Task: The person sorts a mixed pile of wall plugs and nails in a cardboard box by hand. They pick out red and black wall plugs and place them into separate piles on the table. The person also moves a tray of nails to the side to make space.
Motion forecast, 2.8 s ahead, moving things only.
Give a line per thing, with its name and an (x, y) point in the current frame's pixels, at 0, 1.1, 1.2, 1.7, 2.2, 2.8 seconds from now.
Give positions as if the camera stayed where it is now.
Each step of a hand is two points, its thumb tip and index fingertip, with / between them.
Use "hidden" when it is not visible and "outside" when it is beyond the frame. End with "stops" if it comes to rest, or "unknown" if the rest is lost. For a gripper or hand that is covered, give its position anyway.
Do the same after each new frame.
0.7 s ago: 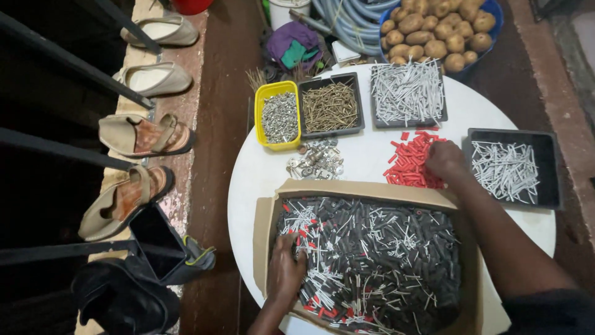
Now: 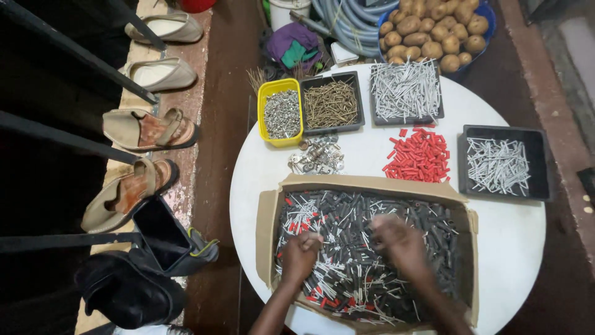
small bunch of silver nails: hidden (358, 239) (358, 242) (351, 243) (365, 242) (374, 238)
left hand: (322, 239)/(324, 238) (322, 233)/(315, 235) (324, 235)/(316, 233) (349, 255)/(346, 250) (364, 254)/(359, 257) (370, 248)/(367, 263)
right hand: (379, 225)/(371, 222) (362, 245)/(355, 240) (364, 245)/(356, 243) (342, 236)/(342, 244) (367, 234)/(368, 250) (376, 226)/(383, 244)

